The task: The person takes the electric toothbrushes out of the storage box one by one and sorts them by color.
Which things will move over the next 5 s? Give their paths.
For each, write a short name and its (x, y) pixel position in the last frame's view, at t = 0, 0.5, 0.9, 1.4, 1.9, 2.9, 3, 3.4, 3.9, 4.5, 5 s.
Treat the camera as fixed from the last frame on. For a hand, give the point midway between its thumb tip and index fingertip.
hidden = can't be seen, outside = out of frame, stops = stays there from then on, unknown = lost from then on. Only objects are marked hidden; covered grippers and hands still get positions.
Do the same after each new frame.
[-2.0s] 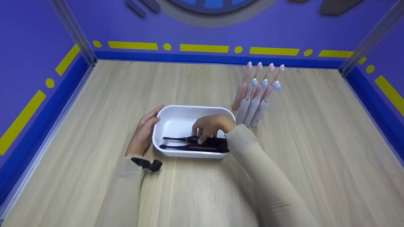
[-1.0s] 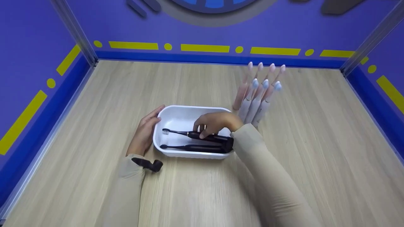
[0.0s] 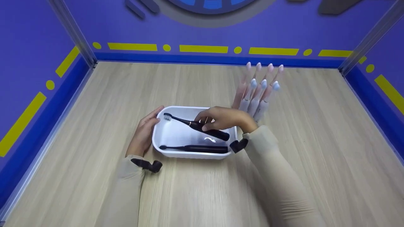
black electric toothbrush with gold ring: (198, 127) (202, 122) (209, 118) (221, 115) (231, 113) (248, 109) (250, 109) (253, 109) (247, 118) stops
right hand: (202, 129) (206, 125) (212, 120) (224, 117) (235, 116) (250, 114) (251, 114) (254, 114) (250, 121) (247, 124) (247, 124)

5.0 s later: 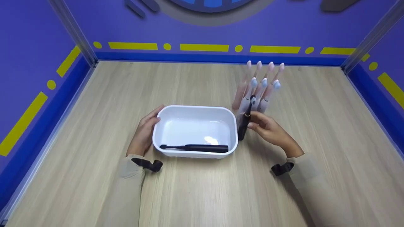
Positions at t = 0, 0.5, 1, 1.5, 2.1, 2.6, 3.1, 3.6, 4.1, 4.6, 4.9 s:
right hand: (248, 123) (248, 124) (250, 121) (255, 119) (264, 116) (261, 122) (251, 130) (236, 136) (224, 134) (213, 134) (206, 136)

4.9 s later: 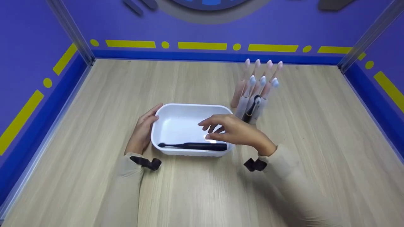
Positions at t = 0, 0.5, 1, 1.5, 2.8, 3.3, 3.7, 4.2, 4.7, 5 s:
right hand: (205, 134) (199, 136) (197, 141) (192, 142) (196, 147) (197, 148) (197, 147) (198, 145) stops

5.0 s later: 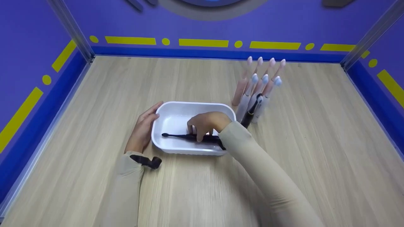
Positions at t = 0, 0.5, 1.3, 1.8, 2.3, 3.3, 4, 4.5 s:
plain black electric toothbrush: (195, 137) (195, 136) (195, 139) (195, 138) (194, 136) (194, 131) (195, 127) (200, 126)
right hand: (198, 140) (197, 140) (197, 145) (199, 144) (197, 143) (196, 137) (197, 134) (202, 134)

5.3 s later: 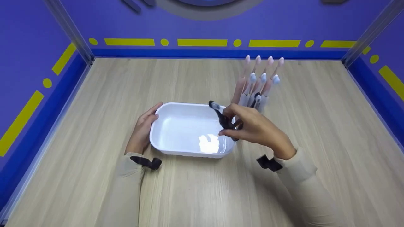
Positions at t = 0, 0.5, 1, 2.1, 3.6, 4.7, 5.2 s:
plain black electric toothbrush: (226, 122) (240, 119) (256, 115) (269, 109) (262, 117) stops
right hand: (225, 130) (240, 128) (254, 122) (267, 116) (257, 121) (256, 128) (255, 129)

